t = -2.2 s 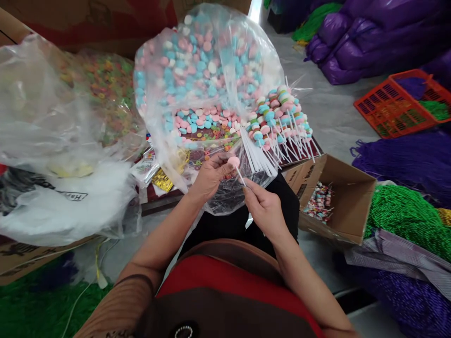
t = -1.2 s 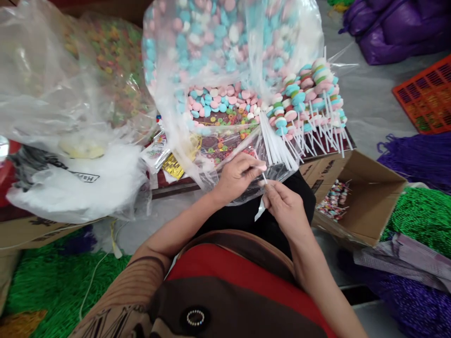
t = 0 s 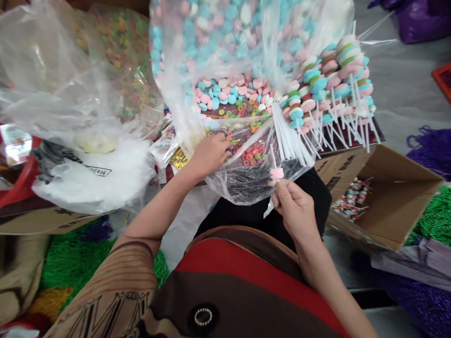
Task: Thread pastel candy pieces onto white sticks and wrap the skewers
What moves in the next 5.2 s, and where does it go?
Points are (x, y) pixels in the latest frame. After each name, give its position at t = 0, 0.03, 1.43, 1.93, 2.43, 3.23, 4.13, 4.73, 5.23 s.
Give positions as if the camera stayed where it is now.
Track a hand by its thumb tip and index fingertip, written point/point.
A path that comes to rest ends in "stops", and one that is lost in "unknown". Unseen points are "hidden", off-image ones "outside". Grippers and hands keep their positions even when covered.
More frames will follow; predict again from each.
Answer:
white stick: (276, 175) (276, 175) (264, 169) (254, 172) (262, 169) (272, 173) (272, 171) (281, 139) (269, 141)
pink candy piece: (276, 174) (276, 174) (264, 168) (254, 171) (262, 171) (271, 172) (272, 170) (282, 134) (268, 136)
dark red gummy ring: hidden hidden hidden (241, 144) (262, 164) (271, 165) (271, 164) (282, 126) (269, 128)
left hand: (226, 152)/(228, 151) (225, 151)/(228, 151) (227, 145)/(226, 146) (245, 144)/(233, 142) (257, 165)/(261, 166) (206, 105)/(208, 106) (213, 114)/(216, 111) (254, 139)/(247, 137) (259, 147)/(255, 146)
right hand: (277, 182)/(267, 186) (277, 182)/(267, 186) (263, 175)/(255, 183) (254, 178)/(249, 186) (259, 173)/(255, 186) (270, 177)/(262, 185) (271, 176)/(262, 186) (273, 138)/(269, 156) (259, 143)/(254, 148)

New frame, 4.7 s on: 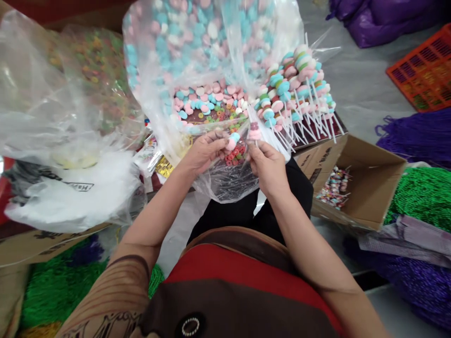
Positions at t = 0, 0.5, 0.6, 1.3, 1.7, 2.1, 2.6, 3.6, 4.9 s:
white stick: (255, 139) (245, 141) (248, 140) (251, 141) (253, 141) (245, 151) (242, 172) (254, 171) (269, 164)
pink candy piece: (254, 134) (244, 137) (247, 135) (250, 136) (253, 136) (245, 151) (242, 171) (254, 169) (269, 164)
dark red gummy ring: (254, 127) (243, 130) (247, 128) (250, 128) (253, 128) (243, 143) (239, 164) hidden (269, 157)
blue and pink candy piece: (234, 138) (234, 140) (236, 141) (236, 151) (232, 152) (222, 148) (228, 143) (251, 162) (269, 150)
blue and pink candy piece: (230, 146) (234, 152) (237, 152) (242, 143) (240, 148) stops
left hand: (231, 141)/(226, 140) (235, 147)/(234, 147) (236, 147)/(235, 148) (237, 146)/(238, 148) (239, 150)/(239, 149) (229, 146)/(227, 140) (231, 141)/(232, 138) (252, 162)/(261, 158) (227, 156)/(228, 157)
right hand: (247, 138)/(248, 155) (236, 144)/(233, 149) (236, 144)/(235, 149) (237, 145)/(244, 150) (240, 143)/(241, 146) (240, 158)/(234, 167) (241, 178)/(235, 186) (247, 171)/(247, 185) (264, 166)/(258, 172)

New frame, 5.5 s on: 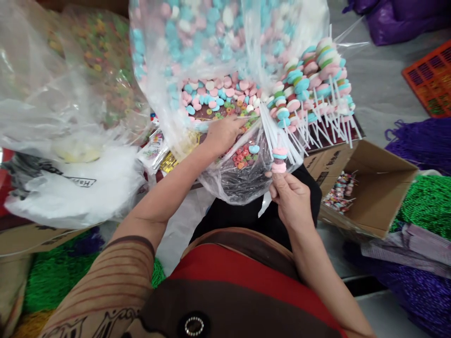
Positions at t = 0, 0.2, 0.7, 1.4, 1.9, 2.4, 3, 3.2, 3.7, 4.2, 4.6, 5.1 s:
white stick: (279, 166) (273, 167) (251, 164) (255, 169) (254, 169) (265, 174) (261, 175) (262, 178) (277, 173) (255, 175) (256, 176) (252, 177)
pink candy piece: (279, 168) (273, 168) (251, 163) (256, 170) (255, 171) (269, 179) (264, 179) (264, 181) (277, 176) (257, 178) (257, 179) (253, 180)
dark red gummy ring: (279, 161) (274, 161) (248, 156) (253, 164) (252, 165) (264, 173) (261, 173) (261, 175) (276, 171) (254, 172) (254, 173) (250, 174)
blue and pink candy piece: (280, 154) (274, 155) (246, 150) (251, 158) (248, 157) (260, 166) (257, 167) (258, 169) (277, 165) (252, 167) (252, 167) (249, 168)
orange gummy ring: hidden hidden (228, 133) (239, 139) (240, 143) (242, 147) (243, 150) (250, 156) (275, 158) (248, 161) (248, 162) hidden
green gummy ring: hidden hidden hidden hidden hidden hidden hidden hidden hidden (229, 142) (240, 145) (244, 157)
left hand: (239, 130)/(247, 125) (235, 130)/(241, 126) (229, 133)/(221, 135) (237, 148)/(234, 150) (238, 145)/(233, 148) (243, 146)/(236, 150) (244, 149)/(238, 153) (250, 159)/(248, 162) (219, 144)/(223, 145) (227, 142)/(222, 144) (244, 144)/(234, 147) (251, 154)/(242, 154)
right hand: (273, 171)/(265, 177) (268, 172)/(260, 178) (247, 169)/(246, 181) (254, 177)/(259, 194) (254, 177)/(249, 186) (268, 184)/(261, 193) (263, 185)/(254, 192) (263, 187)/(256, 194) (270, 181)/(263, 186) (255, 184)/(248, 191) (255, 184)/(248, 193) (251, 183)/(246, 194)

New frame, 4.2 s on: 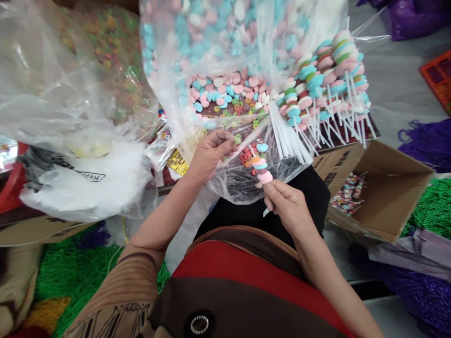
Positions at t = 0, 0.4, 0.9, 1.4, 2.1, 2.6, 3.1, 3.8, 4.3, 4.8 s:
white stick: (263, 174) (264, 175) (260, 176) (263, 176) (309, 165) (307, 168) (305, 168) (289, 144) (295, 145) (294, 146)
pink candy piece: (265, 177) (265, 178) (261, 179) (264, 179) (307, 171) (306, 173) (304, 172) (288, 150) (293, 150) (293, 152)
dark red gummy ring: (262, 171) (263, 172) (258, 173) (277, 170) (309, 164) (307, 166) (306, 166) (290, 141) (295, 141) (295, 143)
blue and pink candy piece: (260, 165) (260, 165) (257, 167) (261, 169) (311, 157) (309, 159) (308, 159) (292, 133) (298, 133) (298, 134)
blue and pink candy piece: (262, 147) (262, 147) (262, 147) (262, 147) (262, 147) (262, 147) (262, 145) (274, 150) (280, 156) (278, 158)
orange gummy ring: (256, 160) (257, 160) hidden hidden (312, 151) (310, 152) (307, 154) (293, 126) (299, 126) (299, 127)
green gummy ring: (237, 140) (249, 143) (253, 155) (276, 152) (312, 147) (311, 148) (307, 148) (293, 122) (300, 121) (300, 122)
left hand: (235, 139)/(230, 141) (254, 142)/(242, 145) (260, 151)/(251, 152) (261, 154)/(267, 169) (218, 104)/(221, 104) (262, 139)/(261, 140) (255, 148)/(258, 145) (274, 145)/(265, 144) (276, 153)/(274, 153) (277, 162)/(273, 153)
right hand: (264, 182)/(255, 190) (263, 182)/(255, 191) (259, 182)/(253, 192) (264, 179)/(264, 199) (308, 172)/(297, 184) (308, 174)/(295, 183) (306, 174)/(295, 184) (275, 153)/(276, 161) (276, 155)/(280, 159) (274, 157)/(274, 156)

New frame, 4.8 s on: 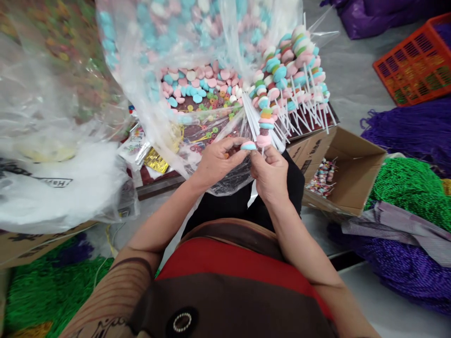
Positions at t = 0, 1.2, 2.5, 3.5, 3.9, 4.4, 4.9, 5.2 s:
white stick: (264, 135) (252, 167) (248, 162) hidden hidden hidden hidden hidden
pink candy piece: (264, 141) (254, 171) (251, 166) hidden hidden hidden hidden hidden
dark red gummy ring: (264, 132) (251, 164) (247, 160) hidden hidden hidden hidden hidden
blue and pink candy piece: (266, 124) (249, 158) (244, 155) hidden hidden hidden hidden hidden
blue and pink candy piece: (249, 146) (236, 131) (245, 134) hidden hidden hidden hidden hidden
orange gummy ring: (266, 116) (246, 152) (241, 150) hidden hidden hidden hidden hidden
green gummy ring: (266, 112) (245, 149) (240, 147) hidden hidden hidden hidden hidden
white stick: hidden hidden hidden hidden hidden (246, 129) (235, 154) (243, 167)
left hand: (250, 151)/(247, 144) (240, 131)/(234, 130) (236, 131)/(238, 134) (210, 132)/(211, 127) (213, 137)/(214, 133) (217, 134)/(219, 129) (232, 131)/(230, 125) (247, 137)/(242, 138)
right hand: (247, 147)/(248, 147) (253, 177)/(246, 187) (252, 170)/(248, 181) (294, 69)/(286, 66) (253, 127)/(252, 128) (246, 137)/(246, 138) (240, 169)/(240, 172) (242, 167)/(236, 167)

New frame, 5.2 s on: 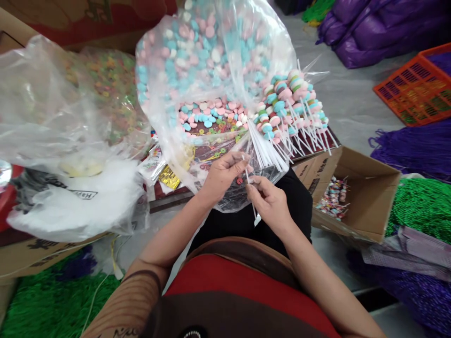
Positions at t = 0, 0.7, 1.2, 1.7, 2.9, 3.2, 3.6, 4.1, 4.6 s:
white stick: (249, 186) (259, 186) (256, 188) (256, 189) (251, 180) (253, 182) (253, 179) (258, 173) (256, 175)
blue candy piece: hidden hidden hidden (210, 124) (242, 160) (245, 163) (244, 159) (257, 171) (256, 174)
left hand: (253, 160)/(249, 160) (205, 127)/(208, 128) (205, 119)/(208, 122) (209, 123)/(207, 125) (243, 156)/(243, 154) (248, 165)/(246, 156) (246, 162)/(248, 156) (231, 156)/(238, 154) (221, 153)/(223, 154)
right hand: (248, 185)/(243, 185) (256, 185)/(250, 185) (253, 187)/(248, 187) (253, 188)/(248, 189) (252, 182)/(244, 188) (254, 181)/(246, 191) (253, 183)/(245, 185) (257, 176)/(254, 185) (256, 181)/(251, 187)

